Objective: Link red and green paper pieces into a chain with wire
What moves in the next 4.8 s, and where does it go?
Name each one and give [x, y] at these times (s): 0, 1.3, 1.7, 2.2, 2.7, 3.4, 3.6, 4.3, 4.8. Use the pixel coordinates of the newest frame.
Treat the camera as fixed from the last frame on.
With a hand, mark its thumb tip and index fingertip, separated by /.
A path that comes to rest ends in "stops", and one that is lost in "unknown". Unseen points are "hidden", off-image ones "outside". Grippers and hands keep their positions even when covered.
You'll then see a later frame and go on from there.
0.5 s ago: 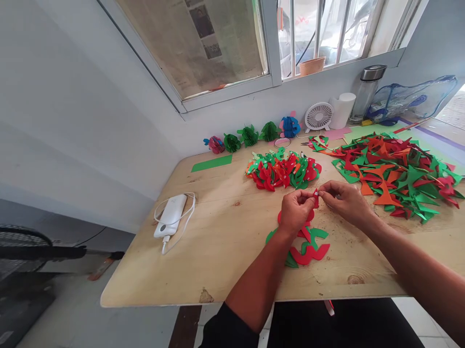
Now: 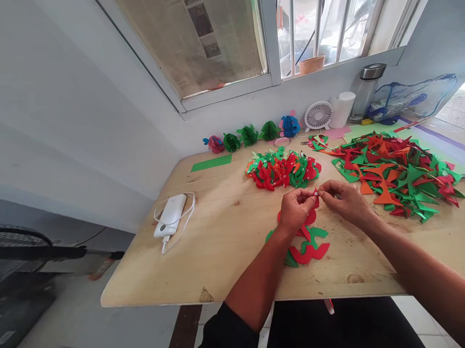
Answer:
red wavy paper piece: [315, 204] [313, 205] [314, 205] [315, 208] [316, 200] [317, 199] [315, 198] [325, 204] [354, 228]
left hand: [318, 198]/[317, 200] [316, 198]/[317, 203] [316, 198]/[316, 203] [320, 198]/[320, 202] [320, 199]/[319, 203] [315, 198]/[317, 201] [313, 197]/[315, 201] [323, 205]/[326, 208] [348, 227]/[352, 231]
right hand: [321, 194]/[319, 198] [320, 193]/[319, 199] [320, 189]/[320, 197] [316, 192]/[319, 199] [320, 186]/[320, 196] [330, 182]/[327, 188] [346, 177]/[341, 178] [349, 193]/[346, 195] [347, 193]/[348, 197]

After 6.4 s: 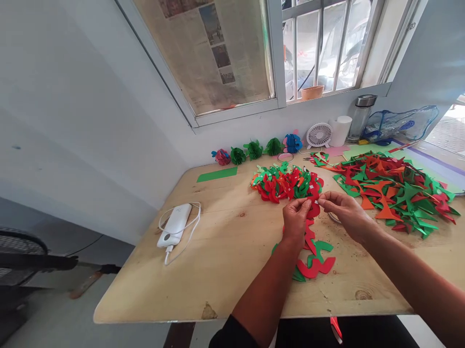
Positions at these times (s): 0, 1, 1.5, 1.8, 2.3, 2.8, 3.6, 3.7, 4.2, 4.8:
red wavy paper piece: [314, 205] [320, 207] [318, 204] [318, 204] [319, 204] [319, 205] [318, 202] [319, 202] [323, 199] [318, 198]
left hand: [312, 199]/[314, 202] [321, 206]/[321, 211] [317, 207]/[317, 209] [318, 207]/[317, 210] [318, 208]/[318, 210] [319, 207]/[319, 211] [320, 205]/[319, 210] [320, 205]/[319, 210] [322, 208]/[322, 211] [318, 206]/[318, 207]
right hand: [317, 199]/[320, 206] [323, 199]/[325, 204] [320, 203]/[322, 208] [320, 203]/[322, 207] [319, 203]/[324, 208] [320, 203]/[323, 208] [326, 197]/[326, 201] [326, 196]/[326, 201] [322, 199]/[326, 206] [347, 190]/[347, 194]

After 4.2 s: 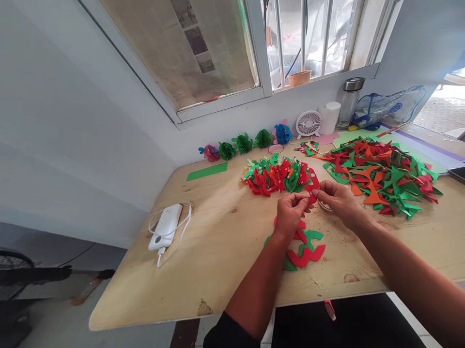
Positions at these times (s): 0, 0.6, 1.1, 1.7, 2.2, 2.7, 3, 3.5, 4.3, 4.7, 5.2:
red wavy paper piece: [312, 189] [307, 189] [307, 189] [310, 190] [310, 193] [313, 204] [312, 204] [280, 221] [277, 219] stops
thin white tape roll: [328, 204] [328, 204] [328, 204] [328, 204] [328, 204] [328, 204] [328, 204] [328, 204] [373, 207] [391, 194] [374, 189]
blue-handled thread snips: hidden [347, 211] [340, 205] [340, 204] [340, 204] [344, 201] [345, 201] [344, 200] [385, 197] [382, 187] [368, 189]
left hand: [310, 198]/[311, 201] [307, 197]/[307, 198] [306, 196]/[307, 194] [309, 199]/[310, 196] [311, 204]/[312, 199] [314, 209]/[313, 205] [314, 208]/[314, 206] [280, 222]/[279, 221] [334, 218]/[339, 218] [343, 206]/[340, 206] [341, 208]/[341, 208]
right hand: [310, 190]/[315, 197] [335, 179]/[336, 182] [335, 203]/[341, 202] [339, 207]/[343, 205] [338, 208]/[343, 211] [341, 203]/[343, 209] [341, 203]/[344, 210] [343, 202]/[341, 208] [376, 185]/[374, 188] [369, 189]/[363, 191] [357, 197]/[350, 193]

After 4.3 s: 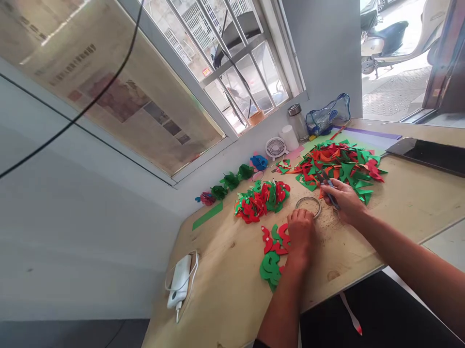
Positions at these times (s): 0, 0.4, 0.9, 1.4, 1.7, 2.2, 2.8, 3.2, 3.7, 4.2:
thin white tape roll: [308, 208] [299, 201] [295, 201] [307, 204] [305, 206] [302, 214] [295, 214] stops
blue-handled thread snips: [328, 193] [321, 187] [313, 191] [324, 189] [320, 187] [321, 189] [320, 188] [313, 195] [308, 202] [308, 201]
left hand: [311, 221]/[315, 220] [305, 210]/[305, 211] [303, 213]/[305, 212] [313, 221]/[316, 220] [311, 218]/[312, 218] [306, 213]/[309, 206] [298, 211]/[301, 205] stops
right hand: [319, 186]/[323, 187] [312, 192]/[315, 193] [307, 201]/[306, 198] [313, 189]/[313, 189] [310, 193]/[314, 194] [310, 196]/[314, 196] [311, 191]/[309, 191] [312, 189]/[306, 200] [305, 198]/[304, 209] [304, 199]/[305, 210]

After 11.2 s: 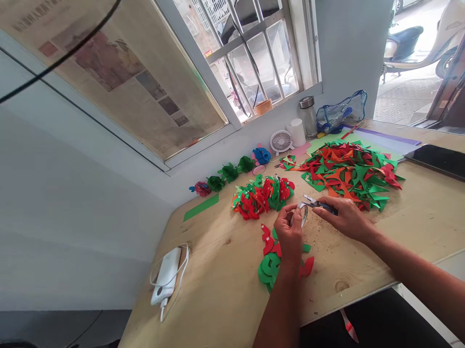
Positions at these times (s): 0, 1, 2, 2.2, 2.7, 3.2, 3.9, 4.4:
thin white tape roll: [301, 215] [304, 217] [312, 202] [315, 205] [320, 212] stops
blue-handled thread snips: [320, 205] [317, 209] [328, 196] [327, 196] [319, 207] [312, 217] stops
left hand: [300, 209]/[300, 208] [302, 210]/[303, 208] [314, 203]/[308, 193] [326, 204]/[321, 193] [300, 202]/[300, 198] [296, 207]/[296, 207] [286, 206]/[286, 208] [294, 211]/[285, 203]
right hand: [314, 209]/[318, 213] [312, 213]/[318, 219] [322, 200]/[324, 198] [324, 199]/[327, 197] [315, 211]/[319, 205] [310, 222]/[312, 213] [309, 222]/[311, 215] [308, 225]/[312, 217]

